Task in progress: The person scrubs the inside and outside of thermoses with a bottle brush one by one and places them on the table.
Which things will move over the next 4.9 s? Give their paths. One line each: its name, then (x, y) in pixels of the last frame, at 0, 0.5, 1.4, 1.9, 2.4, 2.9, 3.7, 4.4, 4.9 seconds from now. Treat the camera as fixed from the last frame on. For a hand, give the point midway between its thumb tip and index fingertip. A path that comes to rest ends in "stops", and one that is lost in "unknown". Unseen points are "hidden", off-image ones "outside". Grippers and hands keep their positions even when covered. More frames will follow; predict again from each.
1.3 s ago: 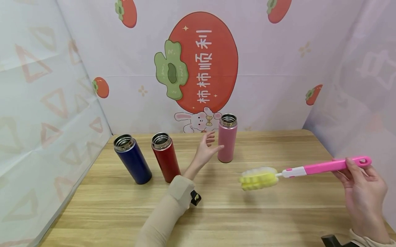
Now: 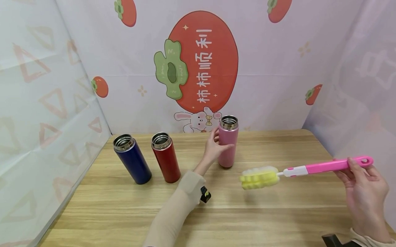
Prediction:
pink thermos: (228, 143) (224, 153) (214, 175) (209, 182) stops
pink-handled sponge bottle brush: (306, 169) (307, 167) (307, 154) (293, 145) (278, 134) (263, 123) (214, 115) (208, 138) (210, 163)
left hand: (227, 135) (223, 145) (213, 167) (207, 175) (206, 178) stops
right hand: (353, 160) (356, 159) (360, 144) unknown

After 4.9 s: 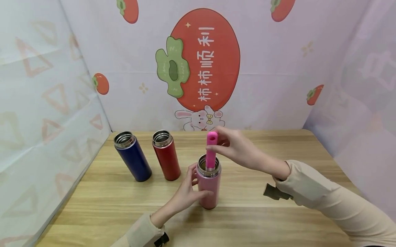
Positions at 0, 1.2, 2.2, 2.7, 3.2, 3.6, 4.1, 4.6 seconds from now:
pink thermos: (209, 183) (203, 181) (184, 187) (178, 187) (184, 185) (191, 184) stops
pink-handled sponge bottle brush: (211, 162) (226, 170) (243, 172) (249, 169) (240, 170) (223, 174) (223, 174) (237, 171)
left hand: (207, 177) (203, 185) (193, 189) (190, 188) (195, 186) (201, 185) stops
right hand: (209, 148) (253, 156) (289, 157) (294, 154) (285, 155) (257, 166) (259, 165) (282, 156)

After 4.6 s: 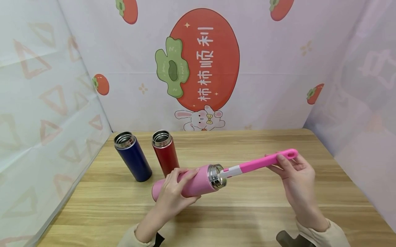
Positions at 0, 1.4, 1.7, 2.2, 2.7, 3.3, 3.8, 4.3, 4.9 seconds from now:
pink thermos: (189, 184) (184, 184) (186, 182) (194, 182) (189, 183) (185, 184) (180, 185) (180, 185) (184, 185)
pink-handled sponge bottle brush: (236, 170) (252, 164) (244, 165) (228, 171) (226, 171) (239, 169) (251, 166) (247, 165) (233, 169)
right hand: (281, 155) (297, 147) (287, 150) (259, 161) (260, 161) (284, 154) (298, 152) (292, 149) (269, 156)

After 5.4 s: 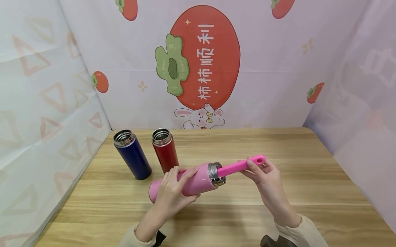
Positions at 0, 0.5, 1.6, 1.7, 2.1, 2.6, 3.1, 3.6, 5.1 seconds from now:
pink thermos: (187, 183) (186, 183) (181, 183) (180, 183) (177, 185) (176, 186) (176, 187) (174, 187) (180, 188)
pink-handled sponge bottle brush: (220, 172) (224, 172) (249, 164) (250, 164) (251, 164) (257, 166) (260, 167) (279, 159) (266, 151)
left hand: (198, 183) (197, 184) (194, 184) (193, 184) (190, 186) (190, 187) (188, 189) (184, 189) (192, 188)
right hand: (251, 164) (262, 159) (295, 149) (296, 149) (298, 149) (304, 152) (309, 153) (331, 150) (317, 143)

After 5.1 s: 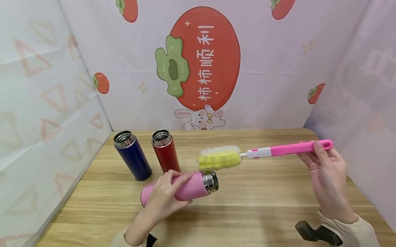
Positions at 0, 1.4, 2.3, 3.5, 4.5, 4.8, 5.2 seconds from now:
pink thermos: (179, 189) (177, 186) (184, 187) (188, 188) (197, 181) (196, 178) (195, 177)
pink-handled sponge bottle brush: (265, 152) (267, 167) (266, 153) (271, 149) (249, 146) (245, 159) (244, 174)
left hand: (192, 189) (186, 187) (191, 189) (182, 168) (187, 157) (185, 155) (185, 153)
right hand: (317, 144) (309, 143) (313, 139) (318, 134) (290, 130) (284, 138) (279, 148)

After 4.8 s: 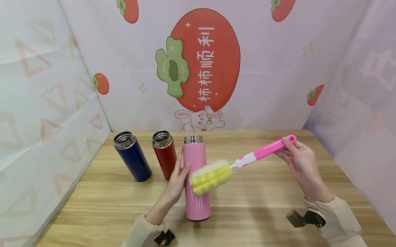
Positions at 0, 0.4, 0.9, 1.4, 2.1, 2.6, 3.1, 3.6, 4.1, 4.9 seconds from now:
pink-handled sponge bottle brush: (246, 160) (244, 175) (246, 166) (253, 143) (254, 131) (254, 129) (249, 144) (246, 164) (245, 165) (250, 133)
left hand: (186, 155) (185, 154) (187, 156) (187, 159) (192, 164) (192, 165) (188, 159) (188, 156) (188, 157) (189, 162)
right hand: (284, 139) (279, 149) (284, 142) (296, 125) (299, 117) (299, 117) (290, 125) (280, 135) (279, 136) (294, 120)

